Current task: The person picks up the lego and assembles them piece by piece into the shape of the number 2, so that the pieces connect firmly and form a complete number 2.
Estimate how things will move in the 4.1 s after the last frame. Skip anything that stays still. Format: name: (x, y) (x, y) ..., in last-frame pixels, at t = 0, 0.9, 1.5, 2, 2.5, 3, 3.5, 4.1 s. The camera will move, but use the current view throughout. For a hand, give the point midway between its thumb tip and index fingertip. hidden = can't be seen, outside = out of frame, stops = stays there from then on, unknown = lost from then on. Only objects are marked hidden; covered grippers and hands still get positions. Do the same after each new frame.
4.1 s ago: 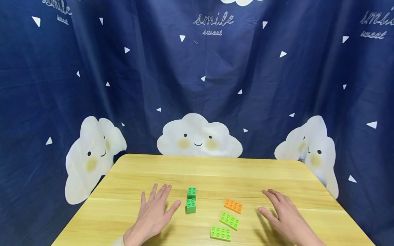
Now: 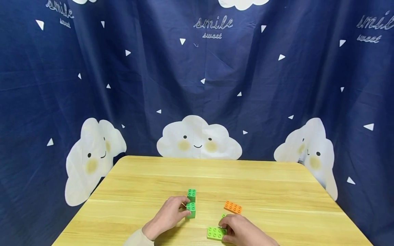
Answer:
green square brick: (191, 210) (196, 212) (201, 216) (205, 221) (205, 224) stops
left hand: (191, 211) (197, 213) (202, 218) (205, 224) (206, 226) (206, 228) (205, 228) (204, 223)
right hand: (219, 238) (214, 234) (212, 234) (211, 233) (211, 233) (211, 234) (211, 231) (208, 222)

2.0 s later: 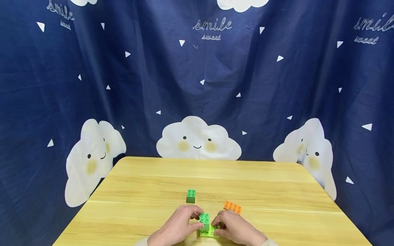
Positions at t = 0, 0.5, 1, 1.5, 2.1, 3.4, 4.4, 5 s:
right hand: (211, 233) (211, 233) (211, 234) (211, 231) (207, 222) (206, 228) stops

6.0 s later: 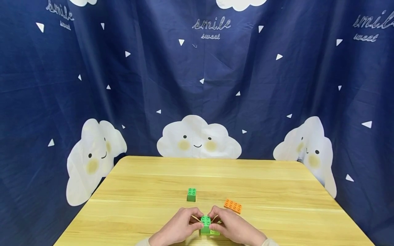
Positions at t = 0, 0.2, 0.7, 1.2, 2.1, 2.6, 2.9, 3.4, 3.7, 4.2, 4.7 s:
right hand: (207, 227) (207, 227) (207, 227) (206, 227) (206, 227) (207, 222) (211, 213) (223, 204) (228, 210) (227, 220) (227, 226)

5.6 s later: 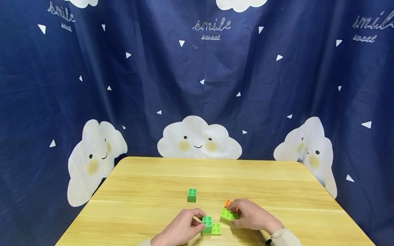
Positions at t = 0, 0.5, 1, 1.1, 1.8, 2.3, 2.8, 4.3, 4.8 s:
lime green flat brick: (230, 215) (228, 208) (224, 206) (223, 205) (214, 212) (214, 214) (213, 217) (212, 220) (213, 220)
left hand: (206, 225) (206, 221) (204, 213) (204, 212) (206, 215) (207, 218) (207, 221) (206, 225) (207, 225)
right hand: (229, 219) (225, 210) (222, 207) (222, 207) (215, 214) (213, 218) (212, 221) stops

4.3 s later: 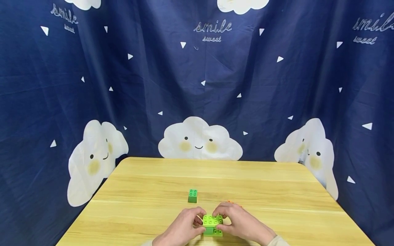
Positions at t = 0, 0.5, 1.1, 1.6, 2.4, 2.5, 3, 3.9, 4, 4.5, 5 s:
right hand: (211, 225) (211, 225) (209, 224) (208, 224) (208, 225) (208, 225) (208, 225) (207, 224) (207, 225) (209, 223) (209, 204)

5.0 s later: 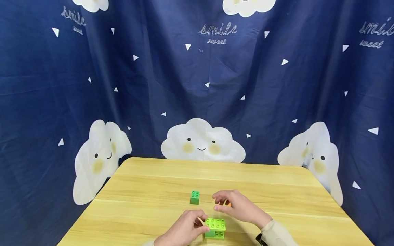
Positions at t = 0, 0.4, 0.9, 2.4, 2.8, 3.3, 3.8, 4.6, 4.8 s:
green square brick: (195, 197) (195, 197) (195, 197) (196, 198) (202, 193) (212, 192) (218, 195) (224, 207) (223, 211)
right hand: (211, 205) (208, 192) (203, 193) (196, 198) (203, 192) (211, 192) (218, 195) (224, 207) (223, 212)

